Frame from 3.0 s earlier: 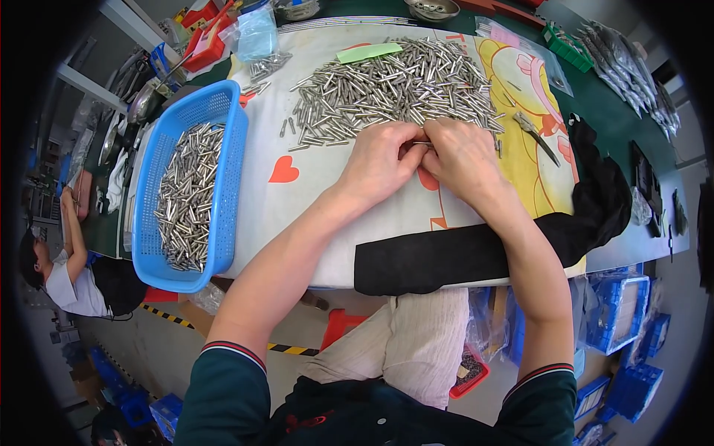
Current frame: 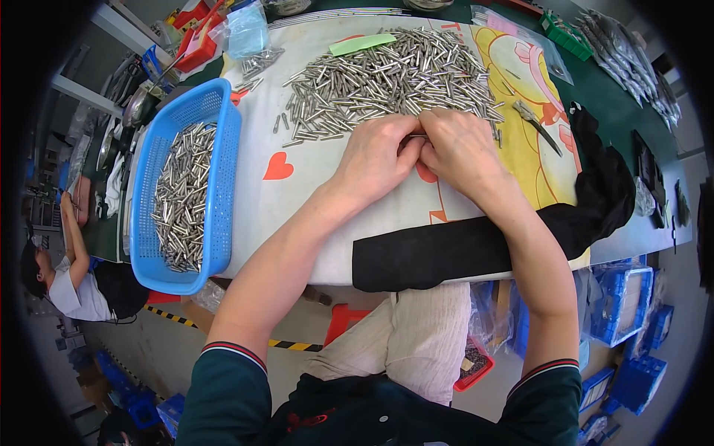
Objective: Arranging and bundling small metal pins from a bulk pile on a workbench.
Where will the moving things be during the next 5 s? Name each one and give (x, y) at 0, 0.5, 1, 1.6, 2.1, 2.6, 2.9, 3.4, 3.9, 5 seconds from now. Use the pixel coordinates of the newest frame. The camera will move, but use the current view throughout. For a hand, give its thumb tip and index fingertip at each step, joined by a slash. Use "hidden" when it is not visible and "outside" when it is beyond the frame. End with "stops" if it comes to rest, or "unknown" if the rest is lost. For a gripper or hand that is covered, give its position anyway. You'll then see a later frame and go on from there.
small bunch of metal pins: (417, 136) (418, 136) (417, 137) (417, 137) (416, 137) (415, 136) (415, 121) (413, 112) (416, 119) (403, 112)
left hand: (416, 141)/(417, 134) (415, 142)/(417, 137) (414, 142)/(417, 136) (416, 142)/(414, 133) (414, 142)/(414, 133) (415, 142)/(413, 132) (411, 127)/(411, 124) (404, 112)/(408, 112) (403, 123)/(403, 117) (396, 116)/(402, 116)

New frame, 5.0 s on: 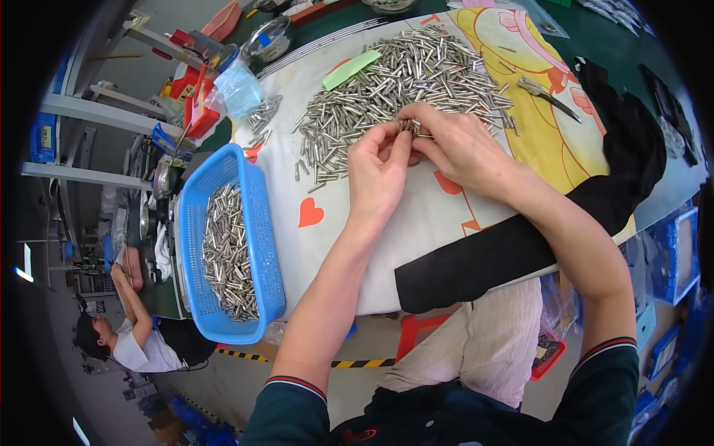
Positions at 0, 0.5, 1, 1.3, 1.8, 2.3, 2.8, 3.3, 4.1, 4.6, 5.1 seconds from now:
left hand: (404, 133)/(411, 131) (408, 137)/(412, 132) (405, 131)/(412, 128) (400, 128)/(410, 128) (402, 129)/(412, 131) (405, 131)/(416, 134) (400, 128)/(413, 128) (386, 123)/(395, 120) (397, 126)/(402, 118) (395, 125)/(402, 117) (406, 133)/(420, 131)
right hand: (417, 140)/(403, 114) (419, 143)/(416, 115) (416, 146)/(424, 141) (416, 146)/(421, 143) (419, 140)/(421, 138) (420, 139)/(417, 117) (410, 130)/(416, 118) (415, 129)/(413, 123) stops

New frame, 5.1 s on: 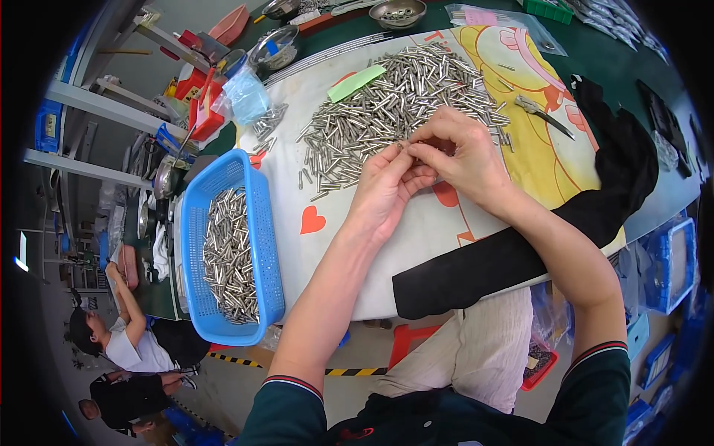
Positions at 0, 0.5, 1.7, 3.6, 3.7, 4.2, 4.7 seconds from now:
small bunch of metal pins: (407, 148) (414, 163) (412, 169) (415, 179) stops
left hand: (407, 147)/(420, 145) (408, 145)/(425, 150) (407, 143)/(421, 158) (411, 146)/(427, 159) stops

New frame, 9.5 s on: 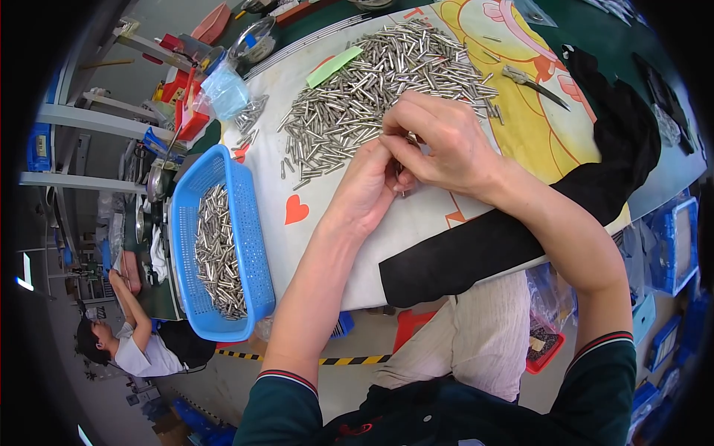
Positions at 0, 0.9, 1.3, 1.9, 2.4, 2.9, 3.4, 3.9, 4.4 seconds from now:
small bunch of metal pins: (398, 166) (399, 167) (399, 168) (399, 168) (395, 164) (380, 145) (392, 145) (393, 143) (401, 145)
left hand: (397, 131)/(407, 147) (395, 130)/(404, 150) (396, 130)/(402, 150) (394, 130)/(403, 148) (397, 131)/(412, 145) (372, 115)/(388, 129) (384, 118)/(402, 132) (386, 117)/(411, 126) (386, 119)/(409, 136)
right hand: (389, 136)/(393, 130) (386, 138)/(391, 129) (386, 138)/(391, 130) (387, 138)/(391, 130) (388, 138)/(392, 129) (399, 133)/(399, 128) (402, 118)/(398, 111) (403, 121)/(394, 107) (401, 120)/(400, 117)

